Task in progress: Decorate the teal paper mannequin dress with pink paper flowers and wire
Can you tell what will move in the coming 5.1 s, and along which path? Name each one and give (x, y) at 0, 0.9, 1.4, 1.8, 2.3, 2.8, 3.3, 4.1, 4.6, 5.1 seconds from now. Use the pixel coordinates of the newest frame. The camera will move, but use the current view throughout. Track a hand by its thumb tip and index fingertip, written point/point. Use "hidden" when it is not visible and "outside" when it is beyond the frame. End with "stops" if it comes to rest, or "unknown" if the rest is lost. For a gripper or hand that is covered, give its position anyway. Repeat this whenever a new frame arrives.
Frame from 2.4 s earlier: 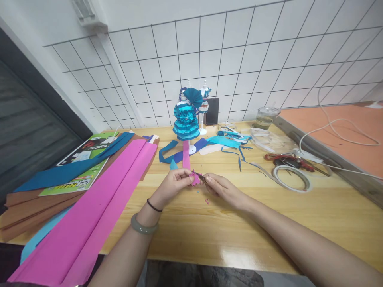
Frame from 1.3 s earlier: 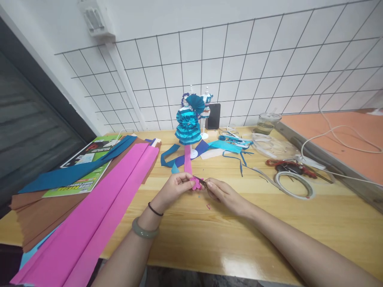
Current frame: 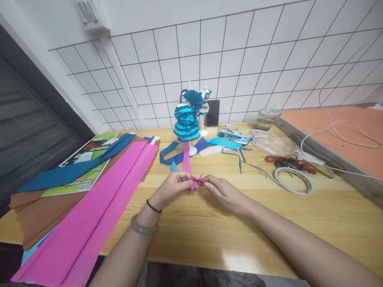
small dark thread snips: (201, 181) (201, 181) (200, 181) (201, 184) (200, 186) (201, 186) (201, 186) (201, 187) (207, 172) (207, 179)
small pink paper flower cutout: (195, 184) (194, 183) (194, 184) (195, 186) (195, 187) (195, 188) (195, 188) (194, 191) (194, 189) (199, 195)
left hand: (196, 182)/(197, 186) (195, 181)/(195, 187) (195, 182)/(194, 187) (196, 186)/(195, 189) (195, 187)/(195, 191) (195, 188)/(195, 192) (196, 189)/(197, 192) (196, 191)/(197, 195) (197, 187)/(196, 192) (202, 193)/(200, 198)
right hand: (205, 185)/(199, 187) (204, 181)/(209, 194) (205, 181)/(208, 194) (205, 187)/(203, 192) (205, 188)/(204, 191) (206, 189)/(203, 191) (205, 190)/(204, 190) (206, 192)/(204, 189) (212, 174)/(207, 181) (199, 185)/(203, 183)

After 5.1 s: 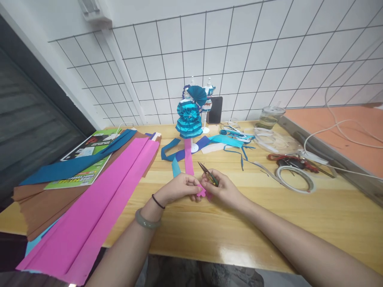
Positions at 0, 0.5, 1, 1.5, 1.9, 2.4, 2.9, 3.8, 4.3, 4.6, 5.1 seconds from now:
small dark thread snips: (209, 175) (209, 175) (214, 169) (215, 169) (213, 171) (214, 170) (213, 171) (212, 171) (214, 170) (216, 168) (213, 169)
small pink paper flower cutout: (201, 191) (202, 191) (203, 184) (203, 183) (202, 184) (202, 184) (202, 186) (202, 187) (202, 183) (204, 181) (202, 184)
left hand: (204, 190)/(202, 194) (203, 187)/(202, 193) (204, 184)/(205, 190) (202, 184)/(204, 185) (203, 184)/(204, 184) (203, 183)/(200, 180) (203, 184)/(202, 182) (204, 186)/(202, 178) (202, 179)/(201, 173) (206, 183)/(203, 185) (205, 185)/(202, 187)
right hand: (202, 182)/(205, 180) (202, 183)/(204, 181) (206, 175)/(208, 174) (205, 176)/(208, 174) (204, 178)/(207, 176) (206, 178)/(208, 175) (203, 180)/(207, 176) (203, 180)/(206, 177) (205, 177)/(208, 174) (206, 175)/(210, 172) (204, 178)/(208, 174)

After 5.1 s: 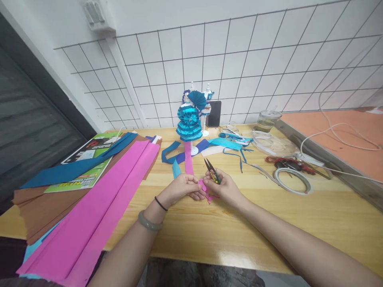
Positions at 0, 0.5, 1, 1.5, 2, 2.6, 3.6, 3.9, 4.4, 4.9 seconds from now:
small pink paper flower cutout: (202, 186) (204, 184) (202, 182) (202, 181) (202, 181) (204, 180) (206, 177) (204, 180) stops
left hand: (206, 187)/(203, 189) (205, 183)/(204, 188) (204, 181)/(203, 186) (203, 180)/(202, 185) (204, 181)/(201, 184) (204, 182)/(206, 182) (196, 171)/(195, 162) (204, 180)/(201, 165) stops

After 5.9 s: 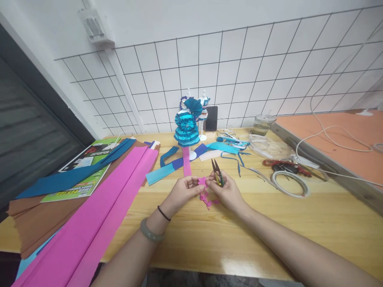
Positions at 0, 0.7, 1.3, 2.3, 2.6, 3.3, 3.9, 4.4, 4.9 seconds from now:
small dark thread snips: (218, 174) (218, 173) (217, 173) (204, 182) (202, 184) stops
small pink paper flower cutout: (202, 183) (201, 183) (203, 184) (191, 178) (194, 182) stops
left hand: (205, 187)/(204, 181) (203, 184)/(201, 186) (204, 186)/(205, 188) (193, 178)/(192, 180) (196, 182)/(194, 184) stops
right hand: (206, 180)/(211, 178) (207, 179)/(212, 179) (205, 180)/(211, 178) (206, 180)/(211, 193) (204, 183)/(206, 195) stops

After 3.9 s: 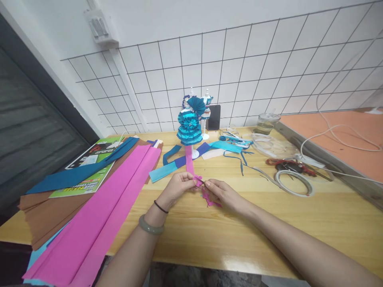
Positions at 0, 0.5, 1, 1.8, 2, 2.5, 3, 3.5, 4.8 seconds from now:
small dark thread snips: (203, 183) (204, 183) (203, 184) (203, 184) (204, 184) (205, 184) (211, 180) (214, 176) (204, 185)
small pink paper flower cutout: (198, 182) (199, 182) (199, 182) (198, 183) (199, 183) (198, 183) (201, 189) (204, 183) (198, 180)
left hand: (200, 181)/(199, 184) (199, 181)/(199, 184) (199, 182)/(198, 184) (199, 182)/(199, 185) (200, 183)/(199, 185) (198, 182)/(198, 184) (203, 190)/(202, 191) (204, 186)/(206, 190) (199, 183)/(200, 186)

